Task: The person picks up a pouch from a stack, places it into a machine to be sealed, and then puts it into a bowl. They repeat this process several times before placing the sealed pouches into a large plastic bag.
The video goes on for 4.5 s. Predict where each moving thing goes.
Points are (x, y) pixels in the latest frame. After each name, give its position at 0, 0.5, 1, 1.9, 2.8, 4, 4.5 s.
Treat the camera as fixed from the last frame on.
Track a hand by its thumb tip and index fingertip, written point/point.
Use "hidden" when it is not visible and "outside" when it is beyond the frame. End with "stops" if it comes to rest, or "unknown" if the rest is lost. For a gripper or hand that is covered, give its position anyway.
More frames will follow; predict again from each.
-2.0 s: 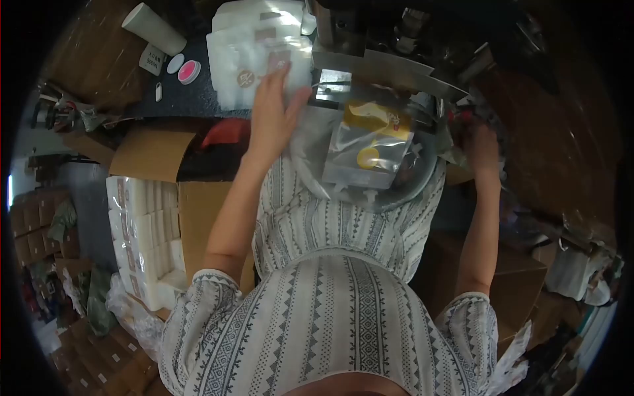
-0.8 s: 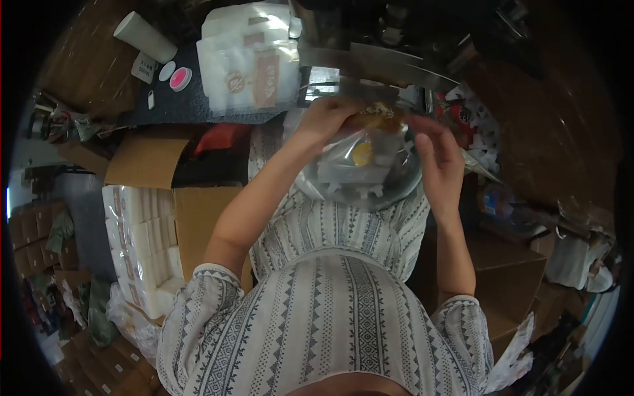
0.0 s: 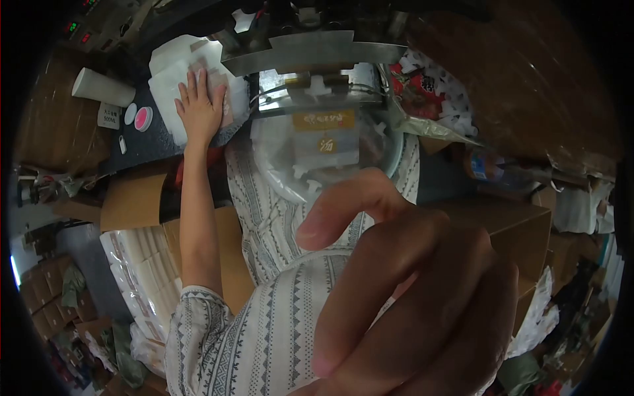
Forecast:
clear pouch with gold label: (206, 104) (209, 102) (224, 122) (320, 148) (315, 134) hidden hidden
clear pouch with gold label: hidden hidden hidden (198, 106) (217, 132) (324, 143) (319, 132)
clear pouch with gold label: hidden hidden hidden hidden hidden (198, 107) (205, 127)
left hand: (222, 87)/(203, 69) (210, 100)/(196, 81) (219, 144)/(215, 134) (308, 133)/(311, 137) (222, 148)/(220, 146) (304, 108)/(310, 117) (234, 133)/(225, 124)
right hand: (362, 301)/(350, 282) (380, 171)/(377, 163) (423, 107)/(428, 99) (382, 105)/(382, 87) (413, 106)/(416, 103) (390, 94)/(390, 82) (412, 84)/(412, 78)

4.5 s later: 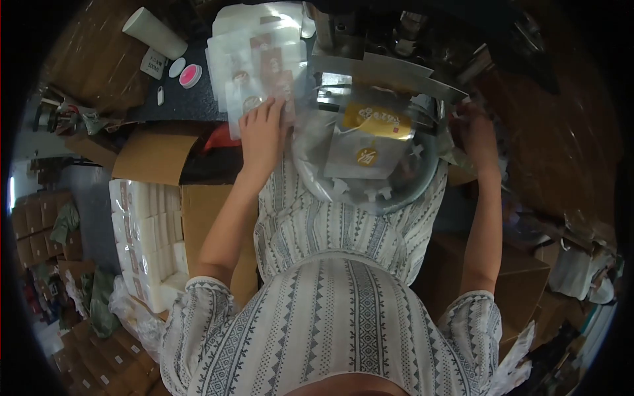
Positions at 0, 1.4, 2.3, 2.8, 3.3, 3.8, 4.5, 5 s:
clear pouch with gold label: (262, 101) (369, 158) (368, 144) hidden hidden hidden hidden hidden
clear pouch with gold label: hidden (259, 76) (293, 114) (371, 148) (373, 143) hidden hidden hidden
clear pouch with gold label: hidden hidden hidden (257, 77) (267, 91) (291, 115) (369, 150) (371, 145)
clear pouch with gold label: hidden hidden hidden hidden hidden (255, 63) (255, 63) (260, 105)
left hand: (287, 115)/(280, 104) (372, 137)/(371, 144) (296, 128)/(295, 123) (372, 117)/(372, 122) (295, 115)/(285, 90) (287, 127)/(289, 123) (367, 114)/(367, 121) (286, 124)/(279, 106)
right hand: (463, 119)/(464, 113) (430, 116)/(431, 106) (404, 128)/(408, 110) (432, 128)/(438, 106) (459, 130)/(460, 117) (429, 129)/(436, 107) (441, 126)/(447, 108) (453, 127)/(460, 118)

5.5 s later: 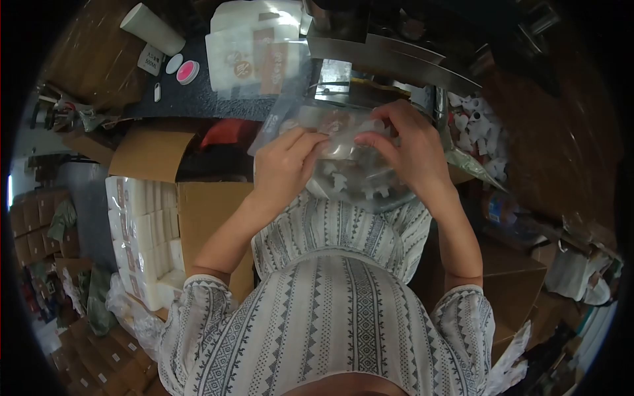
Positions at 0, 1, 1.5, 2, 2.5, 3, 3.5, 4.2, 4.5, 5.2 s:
clear pouch with gold label: (312, 129) (369, 140) hidden hidden hidden hidden hidden hidden hidden hidden
clear pouch with gold label: (261, 67) (264, 97) (324, 134) (370, 148) (368, 136) hidden hidden hidden hidden hidden
clear pouch with gold label: hidden hidden (255, 56) (255, 56) (255, 56) (255, 56) (255, 56) (259, 78) (268, 113) (366, 141)
left hand: (317, 141)/(320, 136) (280, 112)/(275, 95) (324, 144)/(328, 133) (369, 109)/(367, 118) (259, 53)/(248, 41) unknown
right hand: (361, 137)/(380, 117) (460, 138)/(467, 133) (378, 133)/(385, 125) (458, 117)/(461, 107) (353, 189)/(350, 163) (343, 182)/(345, 153) (341, 210)/(335, 200) (457, 123)/(461, 111) (410, 133)/(412, 114) (436, 118)/(443, 106)

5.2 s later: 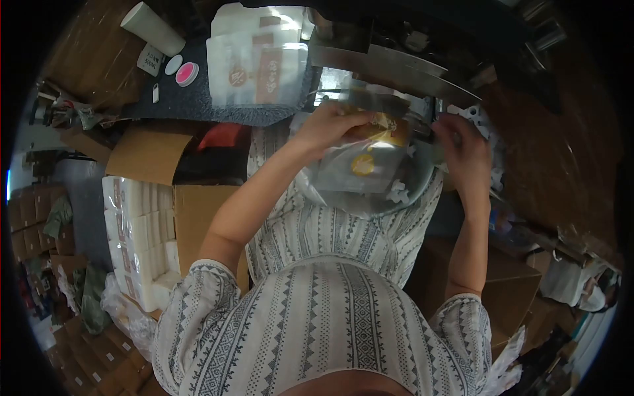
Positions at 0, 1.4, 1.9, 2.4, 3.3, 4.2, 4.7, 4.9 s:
clear pouch with gold label: (258, 76) (368, 154) (367, 145) hidden hidden hidden hidden hidden
clear pouch with gold label: hidden (258, 74) (261, 106) (321, 144) (368, 155) hidden hidden hidden
clear pouch with gold label: hidden hidden hidden (256, 67) (264, 110) (368, 156) stops
clear pouch with gold label: hidden hidden hidden hidden hidden (261, 68) (261, 108) (283, 121)
left hand: (371, 117)/(371, 124) (349, 106)/(348, 114) (275, 124)/(273, 106) (327, 159)/(327, 153) (271, 129)/(268, 121) (361, 121)/(360, 129) (281, 125)/(274, 107) (287, 138)/(287, 132)
right hand: (435, 129)/(442, 117) (471, 151)/(478, 143) (459, 145)/(458, 133) (379, 151)/(376, 131) (443, 132)/(448, 126) (438, 138)/(443, 122) (463, 151)/(468, 138) (425, 142)/(433, 125)

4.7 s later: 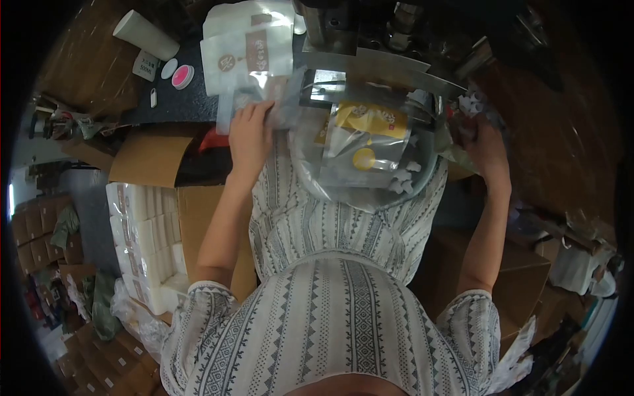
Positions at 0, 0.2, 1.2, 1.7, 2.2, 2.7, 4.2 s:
clear pouch with gold label: (258, 105) (279, 116) (370, 138) hidden hidden hidden hidden
clear pouch with gold label: (247, 59) (247, 59) (258, 72) (303, 134) (367, 148) (371, 138) hidden
clear pouch with gold label: hidden hidden hidden (251, 63) (251, 63) (259, 108) (364, 145)
clear pouch with gold label: hidden hidden hidden hidden hidden (247, 60) (269, 112)
left hand: (279, 120)/(270, 103) (284, 133)/(284, 127) (300, 101)/(279, 77) (312, 148)/(317, 140) (358, 96)/(357, 103) (269, 119)/(265, 108) (267, 129)/(265, 123)
right hand: (466, 137)/(470, 124) (426, 128)/(432, 111) (470, 136)/(471, 128) (369, 138)/(361, 118) (461, 127)/(462, 110) (473, 130)/(471, 117) (411, 129)/(410, 110)

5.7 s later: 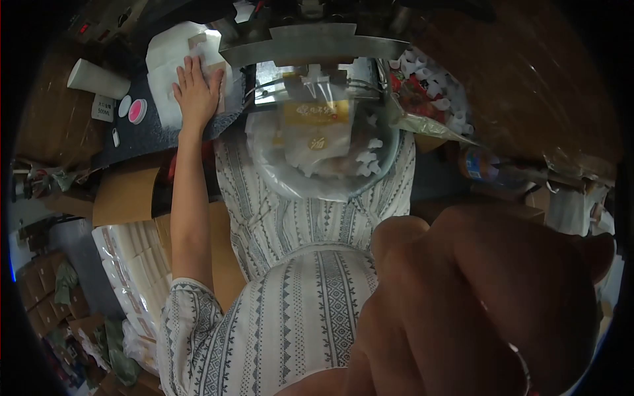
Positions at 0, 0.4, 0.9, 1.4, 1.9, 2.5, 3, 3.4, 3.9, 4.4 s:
clear pouch with gold label: (203, 89) (203, 89) (203, 89) (202, 111) (256, 140) (311, 133) (312, 136) hidden hidden hidden
clear pouch with gold label: hidden hidden hidden hidden (183, 95) (183, 95) (215, 138) (283, 141) (313, 127) (313, 127)
white plastic spout: hidden hidden hidden hidden hidden hidden (339, 102) (314, 107) hidden hidden
left hand: (221, 73)/(197, 56) (217, 74)/(190, 62) (215, 73)/(189, 63) (226, 129)/(221, 114) (267, 152)/(266, 150) (282, 95)/(277, 95) (222, 145)/(221, 137) (292, 148)/(292, 144) (252, 82)/(256, 86) (218, 93)/(191, 78)
right hand: (533, 155)/(486, 231) (438, 88)/(416, 105) (392, 106)/(378, 119) (432, 101)/(432, 92) (320, 126)/(308, 107) (417, 93)/(417, 80) (352, 102)/(354, 90) (321, 117)/(315, 98) (424, 93)/(427, 71) (419, 99)/(411, 83)

